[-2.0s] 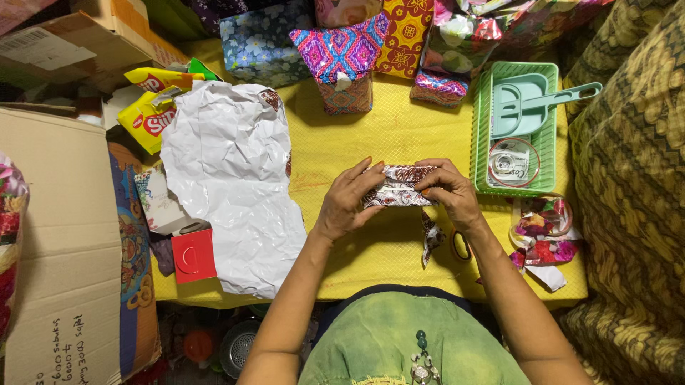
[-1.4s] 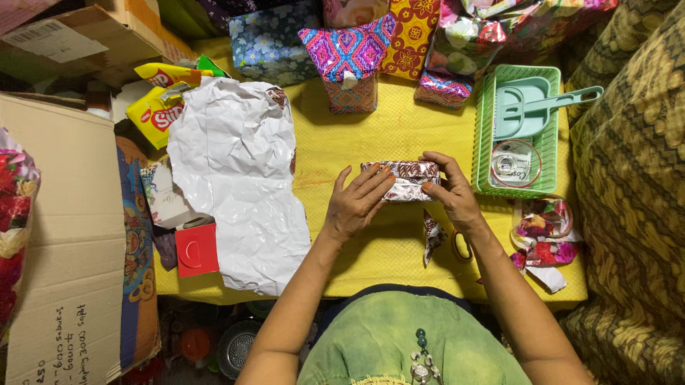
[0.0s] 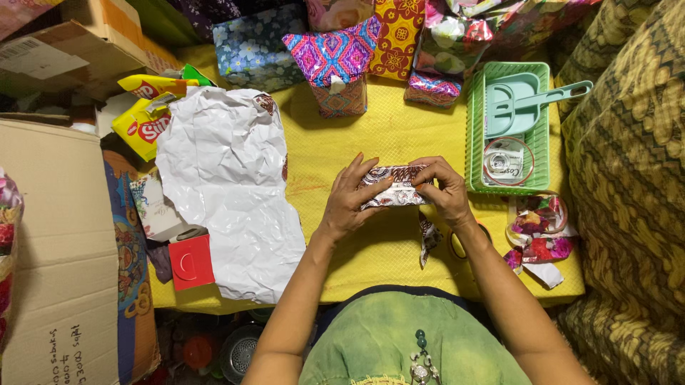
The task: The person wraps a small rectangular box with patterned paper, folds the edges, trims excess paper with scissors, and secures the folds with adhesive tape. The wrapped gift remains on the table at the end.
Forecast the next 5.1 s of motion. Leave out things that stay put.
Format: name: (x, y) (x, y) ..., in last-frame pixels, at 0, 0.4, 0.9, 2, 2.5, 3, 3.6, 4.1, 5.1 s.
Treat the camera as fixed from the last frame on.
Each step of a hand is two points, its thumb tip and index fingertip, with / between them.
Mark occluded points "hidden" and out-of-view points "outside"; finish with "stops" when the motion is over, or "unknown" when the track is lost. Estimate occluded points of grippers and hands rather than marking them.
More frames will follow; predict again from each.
brown and white wrapping paper scrap: (427, 235) (427, 235) (427, 235) (427, 235) (427, 235) (454, 239) (560, 237) hidden hidden
left hand: (388, 212)/(391, 180) (383, 207)/(388, 180) (393, 200)/(386, 175) (383, 194)/(381, 176) (406, 229)/(414, 222) (444, 243)/(446, 230) (480, 224)/(488, 212) (482, 202)/(489, 191) (521, 192)/(520, 183)
right hand: (420, 188)/(416, 184) (443, 189)/(435, 156) (441, 194)/(421, 162) (437, 188)/(417, 158) (502, 217)/(491, 197) (480, 244)/(483, 223) (582, 228)/(590, 210) (521, 169)/(520, 169) (536, 189)/(536, 174)

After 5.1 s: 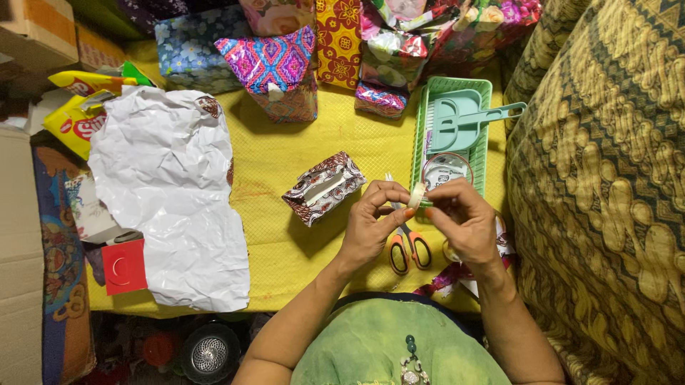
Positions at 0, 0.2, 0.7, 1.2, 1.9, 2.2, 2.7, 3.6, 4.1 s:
small roll of clear tape: (416, 196) (412, 206) (407, 215) (398, 214) (406, 218) (405, 215) (401, 221) (402, 219) (403, 225)
left hand: (411, 213)/(412, 204) (403, 217)/(407, 212) (397, 225)/(401, 217) (387, 208)/(391, 221) (394, 226)/(397, 219) (394, 229)/(396, 219) (393, 229)/(394, 228) (392, 230)/(396, 223) (395, 232)/(395, 231)
right hand: (427, 210)/(426, 195) (424, 207)/(417, 186) (408, 211)/(397, 198) (404, 214)/(394, 197) (402, 212)/(403, 213) (402, 211)/(406, 207) (402, 218)/(395, 202) (402, 214)/(401, 202) (399, 220)/(402, 209)

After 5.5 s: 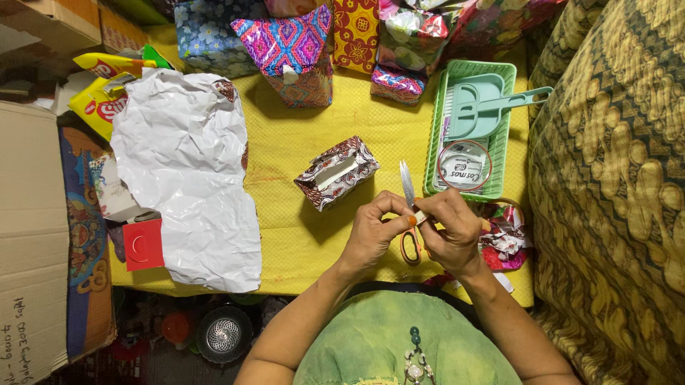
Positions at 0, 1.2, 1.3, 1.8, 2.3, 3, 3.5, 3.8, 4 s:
small roll of clear tape: (420, 217) (415, 211) (414, 213) (414, 226) (419, 231) (420, 227) (438, 235) (458, 208) (478, 185)
left hand: (412, 221)/(411, 220) (400, 212)/(398, 204) (399, 212)/(395, 207) (400, 212)/(397, 208) (399, 223)/(397, 219) (379, 185)/(384, 190) (383, 190)/(385, 192) (406, 199)/(400, 197) (414, 184)/(407, 173)
right hand: (418, 211)/(418, 203) (423, 217)/(417, 198) (423, 218)/(416, 200) (422, 226)/(413, 211) (430, 234)/(423, 222) (424, 228)/(418, 199) (437, 238)/(436, 224) (462, 219)/(454, 203) (468, 190)/(473, 179)

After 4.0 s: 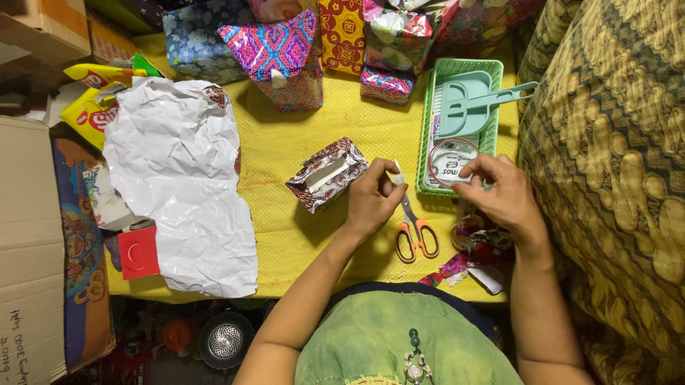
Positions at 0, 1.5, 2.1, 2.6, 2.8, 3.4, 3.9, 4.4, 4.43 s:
orange-handled scissors: (409, 212) (413, 223) (439, 233) (418, 223) (418, 218) (389, 221) (376, 219) stops
small roll of clear tape: (471, 183) (438, 167) stops
left hand: (404, 186)/(396, 174) (402, 184)/(402, 184) (399, 181)/(397, 182) (395, 185)/(394, 189) (388, 198)/(389, 202) (345, 233)/(348, 233) (305, 244)/(309, 238) (313, 198)/(270, 140) (316, 197)/(275, 141)
right hand: (459, 188)/(464, 178) (414, 250)/(422, 228) (432, 254)/(435, 238) (407, 236)/(421, 225) (403, 236)/(425, 224) (384, 243)/(392, 240) (330, 242)/(332, 241) (356, 196)/(354, 192) (355, 193)/(353, 190)

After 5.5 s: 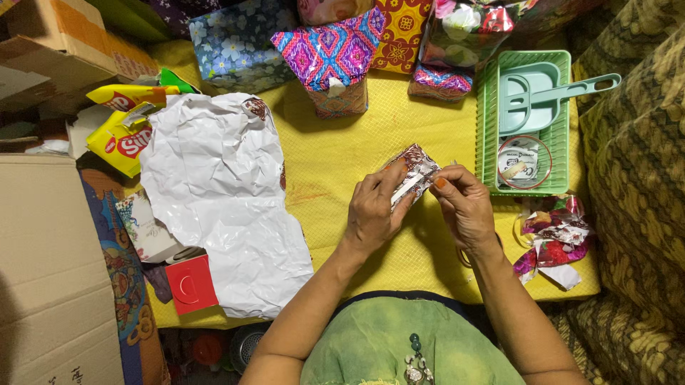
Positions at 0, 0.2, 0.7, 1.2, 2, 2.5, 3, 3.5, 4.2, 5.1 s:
left hand: (412, 197)/(403, 160) (410, 194)/(405, 157) (409, 190)/(412, 158) (409, 191)/(403, 166) (409, 190)/(409, 164) (409, 192)/(416, 159) (408, 193)/(413, 160) (405, 189)/(411, 156) (404, 191)/(406, 146) (414, 207)/(412, 165)
right hand: (440, 181)/(439, 179) (433, 181)/(432, 177) (431, 176)/(433, 178) (430, 174)/(432, 177) (427, 172)/(429, 173) (428, 177)/(434, 182) (426, 173)/(439, 183) (444, 175)/(454, 184) (428, 174)/(440, 177) (446, 205)/(448, 187)

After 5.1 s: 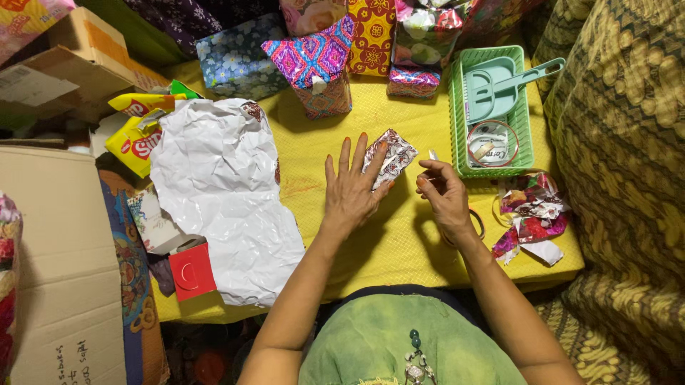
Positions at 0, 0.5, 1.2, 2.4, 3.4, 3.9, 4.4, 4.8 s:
small roll of clear tape: (483, 151) (483, 151) (483, 151) (484, 162) (497, 150) (477, 155) (486, 159) (509, 146)
left hand: (391, 184)/(384, 144) (382, 186)/(370, 149) (411, 199)/(410, 172) (465, 166)/(468, 159) (447, 168)/(444, 173) (445, 164)/(443, 172) (455, 157)/(448, 162) (440, 154)/(435, 157)
right hand: (419, 181)/(421, 165) (427, 175)/(400, 146) (496, 155)/(479, 129) (490, 167)/(494, 161) (482, 152)/(501, 152) (481, 156)/(498, 143) (480, 156)/(488, 155) (485, 152)/(506, 147)

